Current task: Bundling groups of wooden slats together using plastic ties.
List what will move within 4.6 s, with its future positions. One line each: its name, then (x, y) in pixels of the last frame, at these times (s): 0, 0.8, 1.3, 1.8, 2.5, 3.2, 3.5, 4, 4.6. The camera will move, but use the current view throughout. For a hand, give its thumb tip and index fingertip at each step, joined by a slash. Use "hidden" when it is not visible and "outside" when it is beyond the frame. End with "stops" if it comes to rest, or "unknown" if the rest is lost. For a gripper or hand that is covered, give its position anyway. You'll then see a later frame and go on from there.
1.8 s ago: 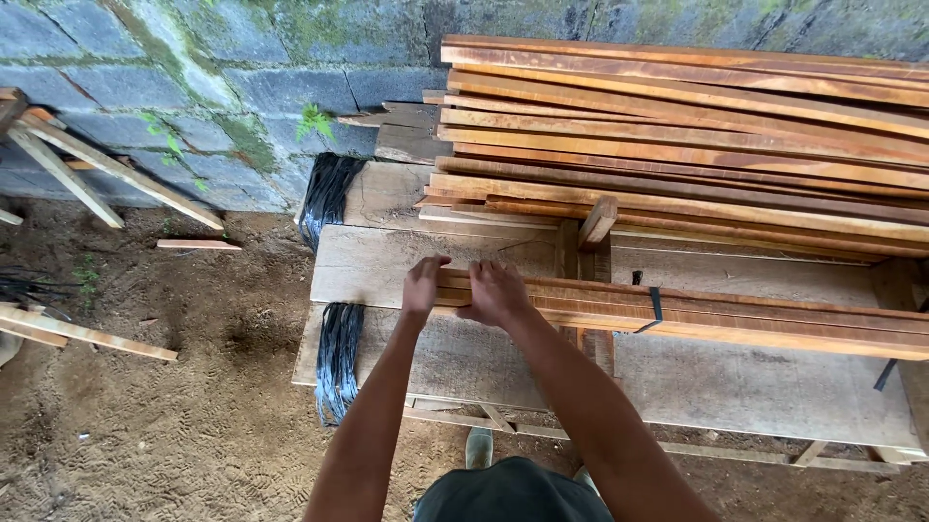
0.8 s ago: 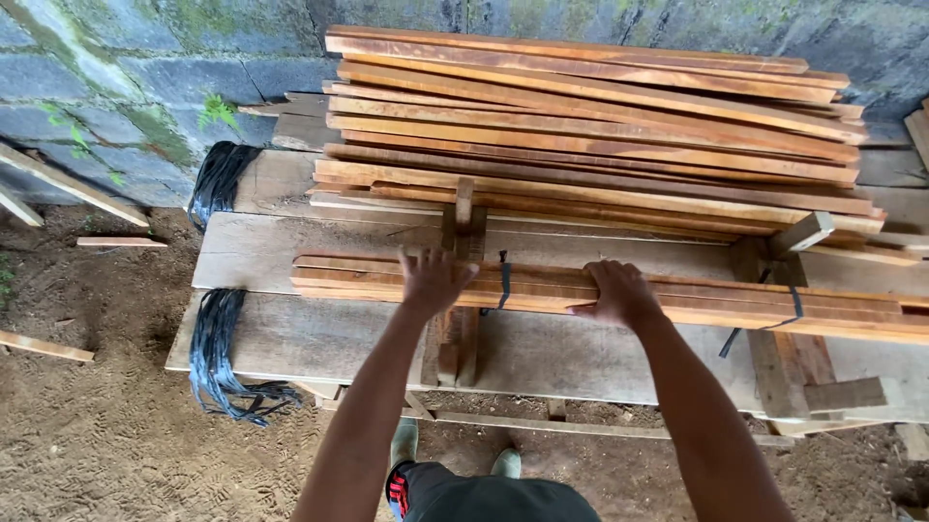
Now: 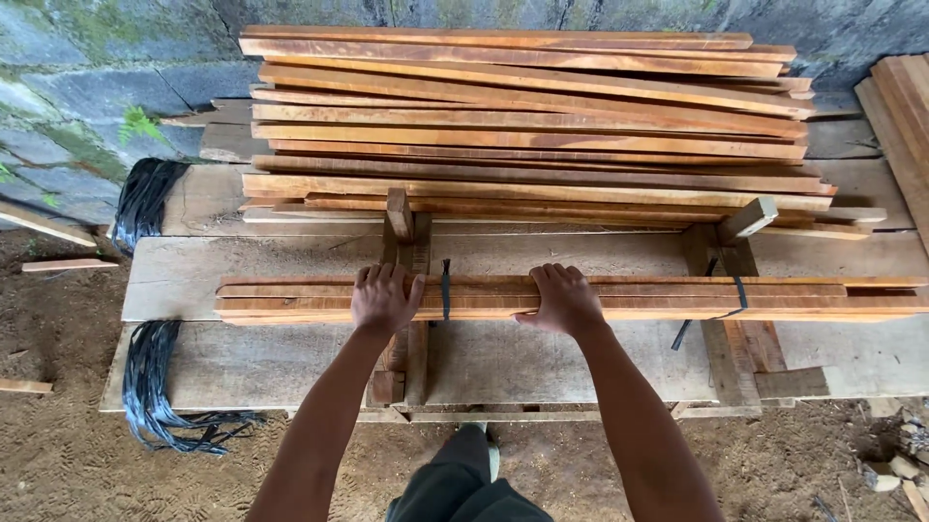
tied bundle of wooden slats: (581, 297) (583, 303) (593, 297) (596, 301) (591, 297) (574, 264) (569, 269) (586, 281) (587, 272)
left hand: (418, 278)/(401, 282) (511, 312)/(484, 288) (523, 323)/(506, 280) (523, 320)/(503, 285) (546, 309)/(503, 281) (520, 252)/(502, 233) (511, 251)/(500, 230) (576, 288)/(581, 252) (491, 280)/(512, 253)
right hand: (521, 319)/(536, 279) (524, 328)/(527, 279) (669, 313)/(688, 277) (665, 318)/(688, 283) (662, 311)/(675, 283) (653, 257)/(659, 230) (645, 254)/(655, 233) (601, 297)/(602, 256) (686, 299)/(694, 249)

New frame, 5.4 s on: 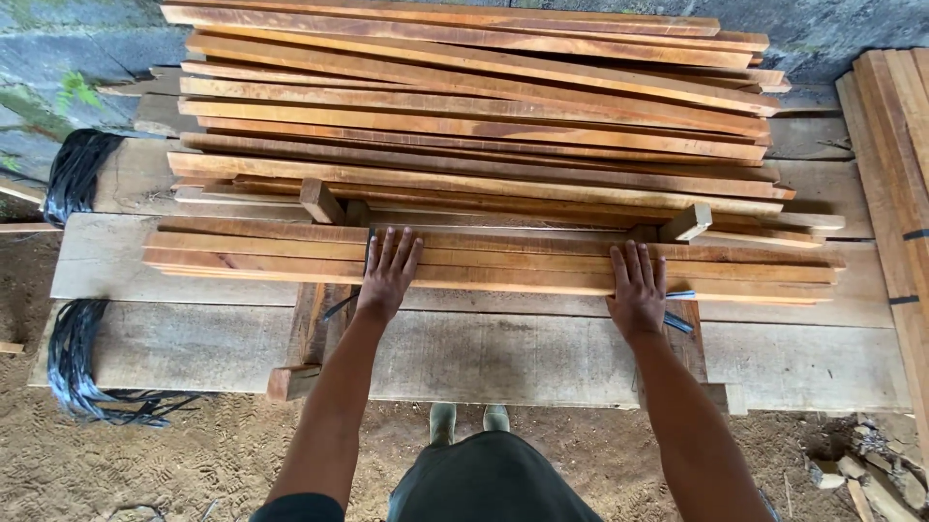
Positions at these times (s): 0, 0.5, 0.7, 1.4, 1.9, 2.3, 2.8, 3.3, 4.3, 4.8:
tied bundle of wooden slats: (496, 262) (500, 266) (498, 268) (506, 262) (504, 263) (485, 261) (489, 257) (485, 255) (484, 314) (485, 314)
left hand: (400, 265)/(420, 238) (397, 288)/(419, 238) (395, 289)/(418, 243) (388, 282)/(398, 230) (488, 286)/(496, 243) (409, 287)/(427, 236) (434, 280)/(419, 230) (445, 274)/(416, 230) (439, 307)/(408, 301) (443, 307)/(407, 298)
right hand: (612, 294)/(615, 247) (622, 297)/(617, 250) (628, 302)/(615, 252) (626, 298)/(641, 235) (504, 296)/(506, 239) (560, 305)/(542, 247) (537, 291)/(554, 233) (526, 283)/(557, 242) (522, 323)/(549, 312) (523, 319)/(546, 303)

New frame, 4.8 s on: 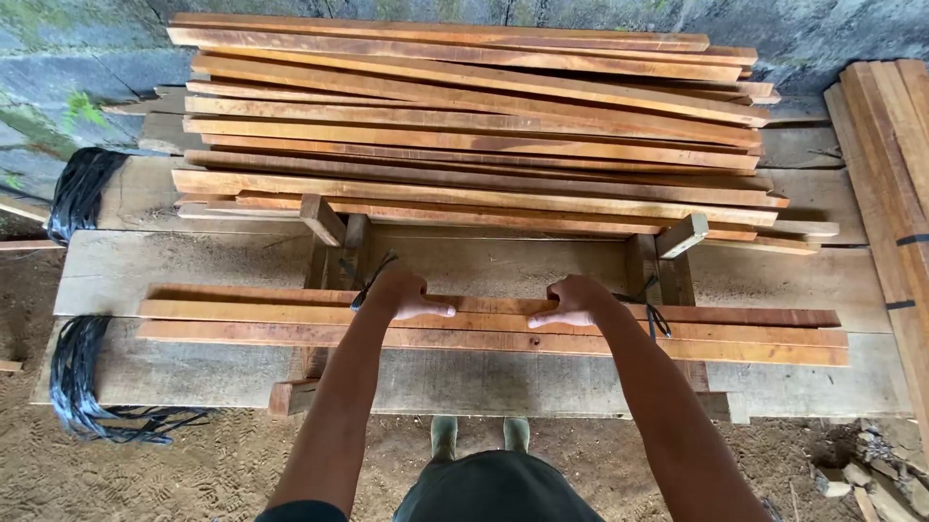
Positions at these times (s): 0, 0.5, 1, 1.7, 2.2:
tied bundle of wooden slats: (495, 323) (497, 323) (499, 302) (498, 268) (504, 274)
left hand: (454, 317)/(417, 308) (451, 323)/(425, 294) (448, 332)/(439, 270) (450, 282)/(441, 239) (453, 269)/(443, 238)
right hand: (532, 328)/(554, 311) (535, 333)/(551, 299) (545, 334)/(539, 275) (535, 296)/(535, 242) (539, 273)/(558, 250)

